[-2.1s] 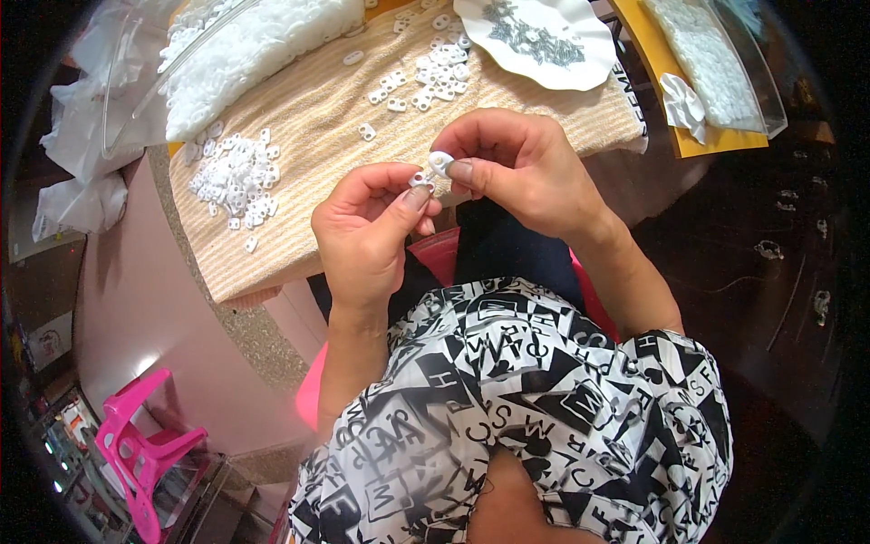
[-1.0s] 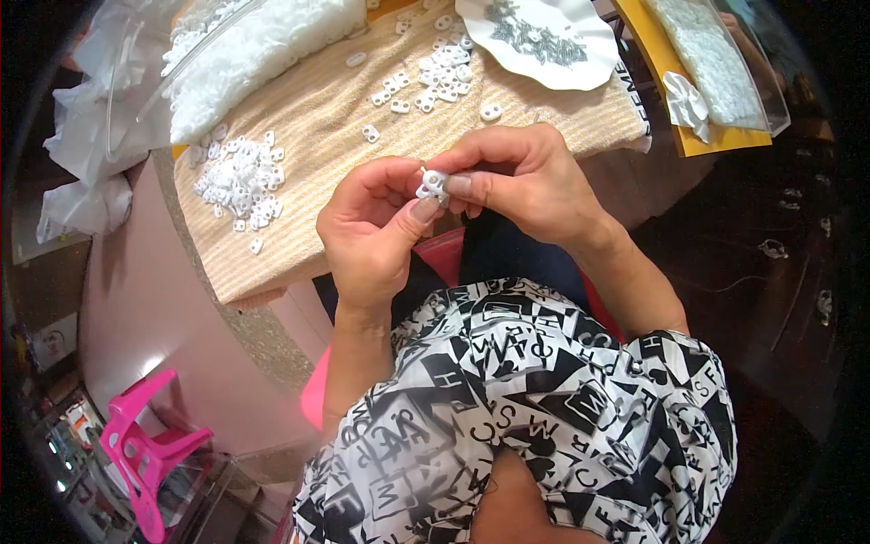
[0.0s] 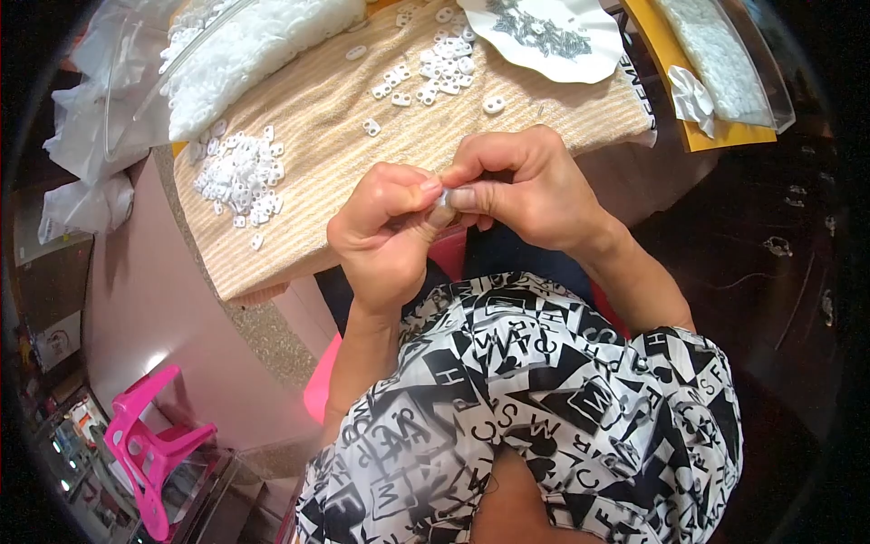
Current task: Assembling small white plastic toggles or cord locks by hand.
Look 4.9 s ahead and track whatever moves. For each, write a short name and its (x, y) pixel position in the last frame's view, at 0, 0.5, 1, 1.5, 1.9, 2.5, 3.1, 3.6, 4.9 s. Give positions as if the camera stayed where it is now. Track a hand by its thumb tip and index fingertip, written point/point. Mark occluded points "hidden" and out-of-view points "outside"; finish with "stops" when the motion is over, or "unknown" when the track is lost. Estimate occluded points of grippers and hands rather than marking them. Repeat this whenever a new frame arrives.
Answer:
white oval cord lock shell: (446, 197) (436, 173) (433, 172) outside hidden hidden hidden hidden hidden
white two-hole cord lock insert: (443, 203) (434, 183) (430, 181) outside hidden hidden hidden hidden hidden
white two-hole cord lock insert: hidden hidden hidden hidden hidden hidden hidden (370, 139) (411, 165)
left hand: (453, 206)/(439, 193) (426, 198)/(423, 161) (414, 185)/(415, 158) (396, 171)/(401, 154) (361, 141)/(356, 129) (369, 87)/(379, 73) (380, 90)/(382, 81) (366, 144)/(363, 128) (403, 176)/(404, 165)
right hand: (450, 197)/(441, 192) (453, 169)/(433, 156) (449, 173)/(428, 162) outside outside (567, 39)/(553, 21) (554, 38)/(558, 35) (553, 16)/(542, 6) (459, 131)/(454, 137)

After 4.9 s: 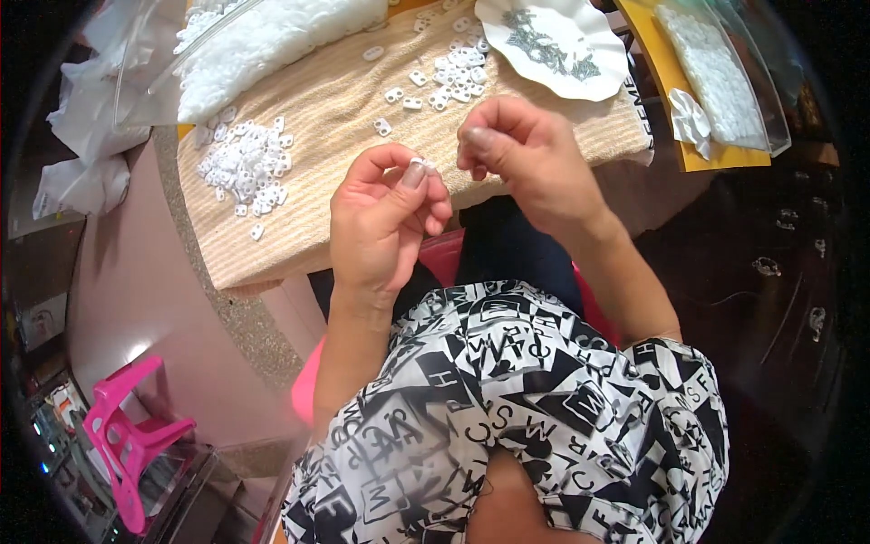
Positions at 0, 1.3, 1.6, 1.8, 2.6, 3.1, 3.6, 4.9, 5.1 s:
white two-hole cord lock insert: (423, 165) (450, 177) (452, 176) (450, 177) (451, 181) (445, 186) (385, 159) (413, 168) (424, 174)
white oval cord lock shell: hidden hidden hidden hidden hidden hidden hidden (476, 91) (467, 124)
small metal spring: hidden (458, 166) (461, 167) (460, 168) (455, 174) (446, 182) (388, 154) (418, 163) (428, 169)
left hand: (414, 174)/(416, 164) (442, 184)/(442, 169) (444, 183)/(443, 170) (442, 182)/(441, 169) (447, 186)/(445, 175) (445, 189)/(446, 181) (382, 164)/(378, 154) (403, 176)/(402, 161) (413, 180)/(414, 165)
right hand: (472, 136)/(465, 140) (468, 156)/(459, 167) (474, 155)/(465, 162) (474, 155)/(467, 162) (467, 170)/(466, 178) (457, 180)/(456, 186) (516, 83)/(507, 65) (486, 88)/(466, 79) (481, 122)/(462, 113)

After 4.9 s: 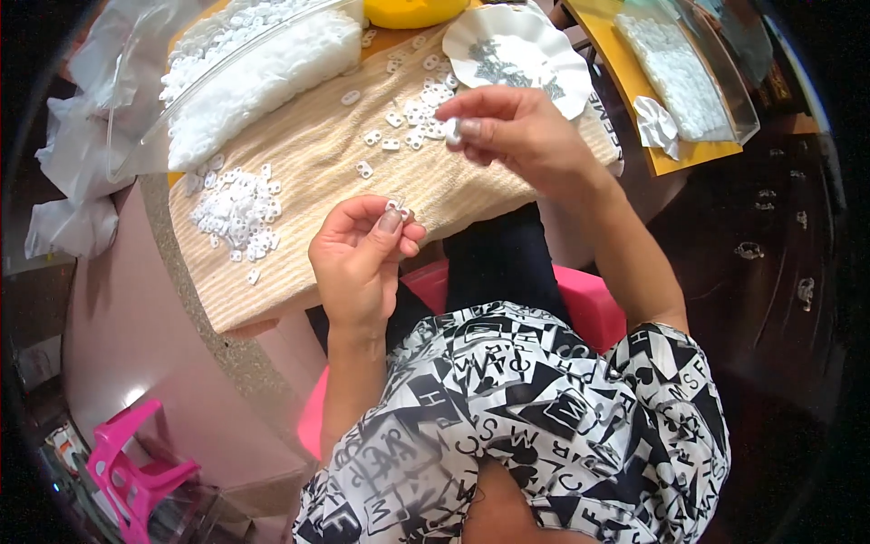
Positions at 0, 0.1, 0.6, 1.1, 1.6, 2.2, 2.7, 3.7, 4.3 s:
white two-hole cord lock insert: (398, 208) (409, 213) (428, 218) (431, 218) (434, 218) (429, 221) (434, 225) (445, 235) (451, 248)
white oval cord lock shell: (451, 131) (445, 162) (435, 209) (447, 207) (440, 207) (450, 200) (452, 204) (447, 223) (452, 242)
small metal spring: (402, 203) (413, 208) hidden hidden hidden (434, 214) (439, 218) hidden hidden
left hand: (390, 216)/(388, 202) (400, 220)/(399, 206) (418, 226)/(420, 213) unknown
right hand: (461, 127)/(442, 119) (458, 160)/(440, 152) (452, 208)/(437, 199) (456, 212)/(441, 203) (446, 210)/(427, 202) (461, 205)/(447, 189) (465, 210)/(452, 195) (462, 225)/(448, 212) (458, 245)/(451, 240)

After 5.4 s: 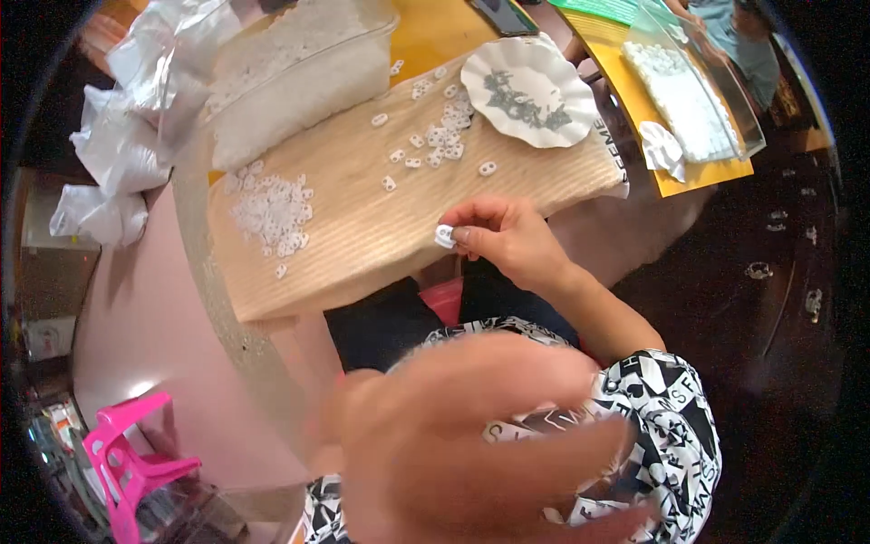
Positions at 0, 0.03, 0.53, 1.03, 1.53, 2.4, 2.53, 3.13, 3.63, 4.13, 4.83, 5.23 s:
white two-hole cord lock insert: (444, 239) (446, 238) (487, 181) (456, 101) (436, 59) hidden hidden hidden hidden hidden hidden hidden
white oval cord lock shell: (444, 235) (448, 233) (489, 177) (457, 98) (437, 56) hidden hidden hidden hidden hidden hidden hidden
handful of white cord lock shells: hidden hidden hidden hidden hidden hidden hidden hidden hidden (260, 62) (290, 39) (283, 12)
left hand: (603, 451)/(590, 435) (640, 469)/(613, 461) (400, 152)/(407, 133) (446, 75)/(442, 82) (426, 97)/(427, 92) (402, 163)/(411, 149) (400, 169)/(411, 152) (400, 153)/(391, 128) (361, 148)/(343, 112) (355, 146)/(342, 110) (349, 148)/(336, 117) (342, 137)/(333, 113)
right hand: (454, 234)/(445, 227) (456, 232)/(446, 225) (497, 180)/(486, 167) (459, 42)/(453, 39) (439, 55)/(439, 49) (434, 80)/(432, 76) (421, 86)/(421, 84) (275, 48)/(271, 24) (268, 128)/(248, 105) (265, 78)/(263, 66) (290, 60)/(291, 47) (276, 35)/(278, 10)

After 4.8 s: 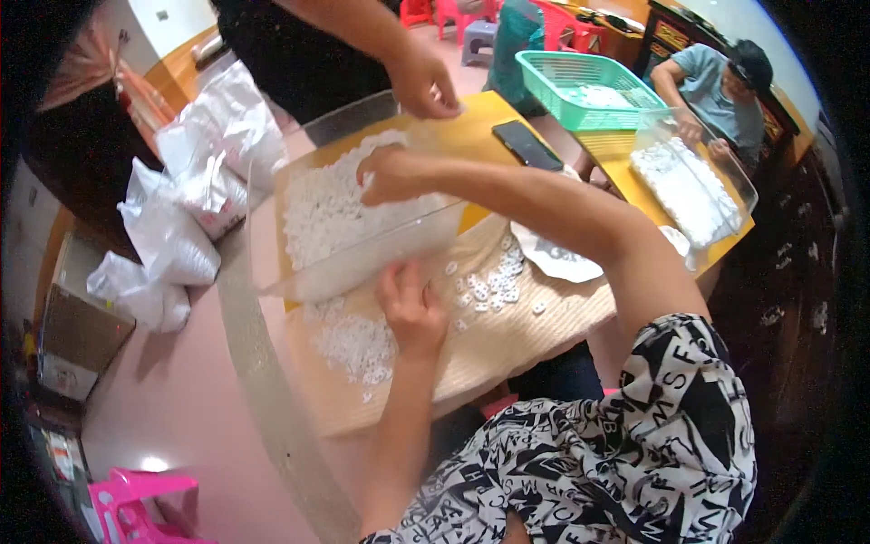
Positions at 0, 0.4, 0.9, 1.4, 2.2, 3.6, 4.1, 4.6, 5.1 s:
handful of white cord lock shells: (368, 182) (380, 169) (453, 275) (444, 291) (466, 292) stops
left hand: (426, 289)/(417, 263) (422, 280)/(414, 259) (420, 290)/(422, 278) (409, 280)/(409, 269) (434, 278)/(435, 268) (519, 355)/(518, 333) (541, 365)/(533, 344) (532, 369)/(524, 349) (521, 369)/(517, 348)
right hand: (371, 204)/(368, 189) (376, 191)/(372, 163) (448, 297)/(448, 276) (441, 299)/(438, 285) (502, 253)/(493, 252) (542, 340)/(532, 339) (552, 348)/(528, 348) (551, 345)/(534, 352) (544, 350)/(531, 357)

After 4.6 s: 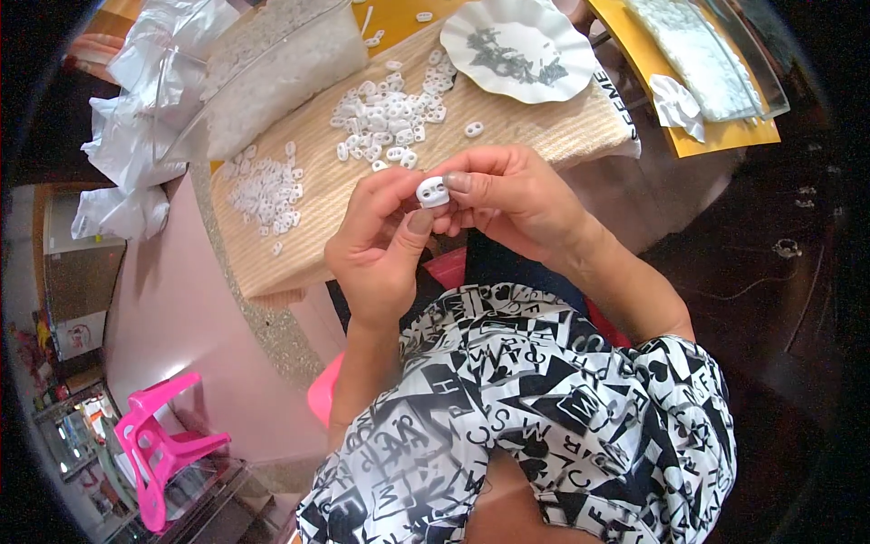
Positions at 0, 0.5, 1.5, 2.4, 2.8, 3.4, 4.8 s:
white two-hole cord lock insert: (434, 200) (425, 204) (424, 205) (427, 205) (424, 205) (424, 206) (451, 196)
white oval cord lock shell: (432, 190) (425, 194) (426, 200) (431, 198) (428, 200) (428, 201) (451, 191)
left hand: (430, 210)/(418, 180) (417, 209)/(413, 180) (410, 209)/(407, 190) (422, 216)/(417, 190) (421, 219)/(412, 190) (427, 214)/(413, 197) (441, 206)/(438, 189)
right hand: (455, 175)/(432, 185) (448, 183)/(433, 193) (440, 200)/(420, 186) (446, 205)/(422, 184) (443, 209)/(422, 184) (443, 210)/(421, 186) (462, 202)/(449, 184)

